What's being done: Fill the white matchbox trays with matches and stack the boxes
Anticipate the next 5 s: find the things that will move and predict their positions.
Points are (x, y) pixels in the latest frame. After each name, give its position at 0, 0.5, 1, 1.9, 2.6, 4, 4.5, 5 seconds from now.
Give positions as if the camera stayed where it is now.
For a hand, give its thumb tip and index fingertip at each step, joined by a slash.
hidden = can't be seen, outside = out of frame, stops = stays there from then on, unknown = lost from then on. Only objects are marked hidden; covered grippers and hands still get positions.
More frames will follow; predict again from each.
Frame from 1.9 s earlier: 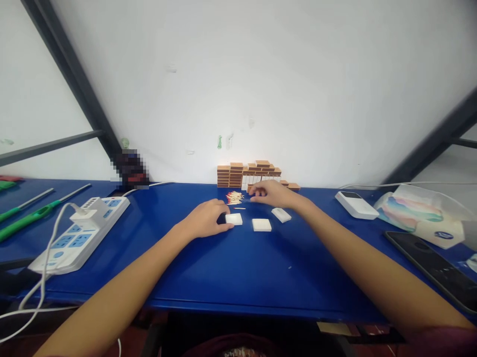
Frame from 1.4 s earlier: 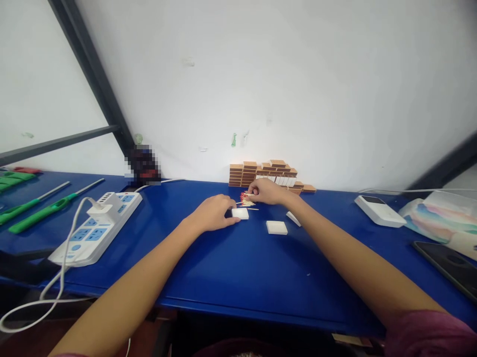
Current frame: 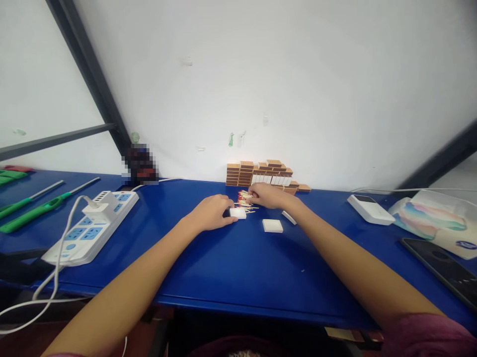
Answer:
white matchbox tray: (238, 212) (243, 213) (244, 217) (244, 217) (244, 216) (243, 215) (243, 216) (246, 221)
bunch of red-tipped matches: (245, 197) (249, 202) (245, 214) (245, 213) (246, 212) (244, 212) (244, 214) (246, 219)
left hand: (236, 219)/(233, 212) (241, 221)/(236, 215) (244, 224)/(237, 217) (241, 216)/(237, 217) (240, 216)/(237, 219) (249, 218)/(237, 211) (243, 223)/(236, 216) (244, 226)/(238, 220)
right hand: (247, 201)/(254, 200) (250, 208)/(262, 207) (248, 219)/(254, 216) (252, 218)/(258, 221) (255, 217)/(256, 219) (255, 210)/(256, 213) (251, 213)/(251, 217) (249, 218)/(249, 220)

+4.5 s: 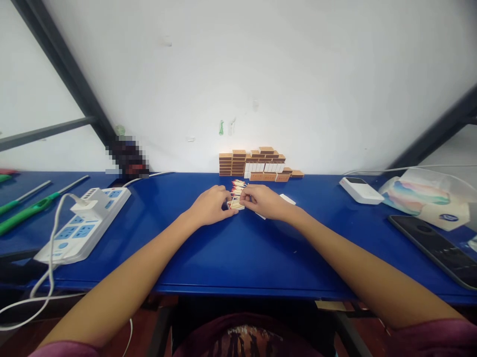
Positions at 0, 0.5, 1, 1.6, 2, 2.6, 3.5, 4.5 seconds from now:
left hand: (236, 211)/(229, 205) (237, 215)/(232, 209) (238, 217)/(232, 209) (239, 219)/(231, 209) (238, 223)/(231, 210) (237, 216)/(228, 208) (229, 214)/(220, 208) (228, 215)/(220, 208)
right hand: (243, 201)/(244, 205) (242, 206)/(243, 209) (241, 207)/(245, 209) (238, 209)/(244, 209) (239, 212)/(241, 215) (253, 185)/(256, 190) (243, 200)/(247, 200) (238, 199)/(241, 199)

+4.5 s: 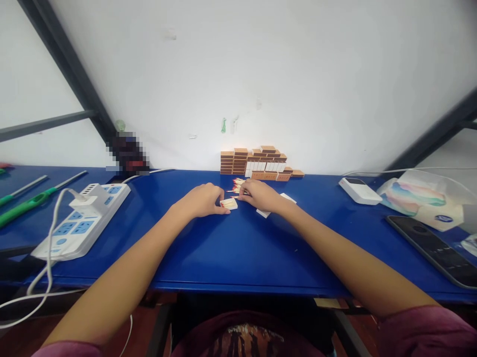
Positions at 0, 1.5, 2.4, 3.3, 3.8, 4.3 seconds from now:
white matchbox tray: (229, 204) (231, 208) (232, 207) (236, 199) (239, 207) (238, 205)
bunch of red-tipped matches: (229, 203) (230, 206) (232, 206) (236, 198) (240, 206) (238, 205)
left hand: (229, 213)/(221, 206) (231, 216)/(224, 208) (231, 215)/(224, 208) (234, 211)/(228, 204) (239, 216)/(232, 208) (237, 212)/(231, 205)
right hand: (239, 198)/(242, 197) (233, 206)/(235, 206) (240, 204)/(240, 206) (254, 180)/(259, 185) (295, 164)/(296, 167) (299, 171)/(303, 179)

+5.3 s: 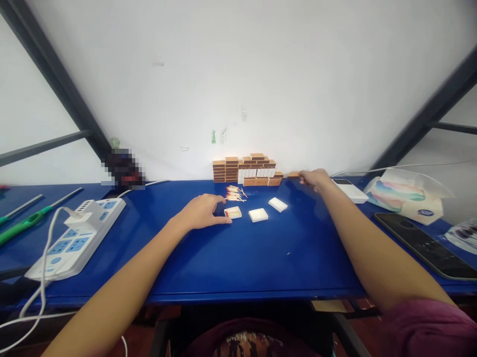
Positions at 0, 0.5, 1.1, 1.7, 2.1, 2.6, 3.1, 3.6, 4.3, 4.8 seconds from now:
white matchbox tray: (233, 213) (233, 213) (234, 214) (239, 198) (240, 199) (241, 196) (241, 191) (241, 191) (232, 196) (231, 201)
brown matchbox sleeve: (294, 175) (236, 192) (224, 193) (224, 196) (225, 198) (227, 197) (228, 194) (230, 195) (230, 202) (230, 203)
bunch of red-tipped matches: (233, 212) (233, 212) (234, 213) (239, 197) (240, 198) (241, 195) (241, 190) (241, 189) hidden hidden
left hand: (232, 220)/(225, 206) (227, 201)/(226, 185) (221, 201)/(219, 192) (221, 203)/(222, 192) (222, 205)/(225, 193) (225, 204)/(226, 195) (226, 202)/(226, 196) (227, 202)/(231, 191) (235, 214)/(231, 183) (237, 221)/(232, 197)
right hand: (299, 175)/(301, 177) (238, 191)/(247, 195) (236, 222)/(234, 211) (243, 204)/(236, 194) (244, 204)/(235, 196) (244, 202)/(237, 192) (240, 193)/(238, 189) (241, 193)/(237, 191) (233, 191)/(223, 195) (232, 199)/(223, 208)

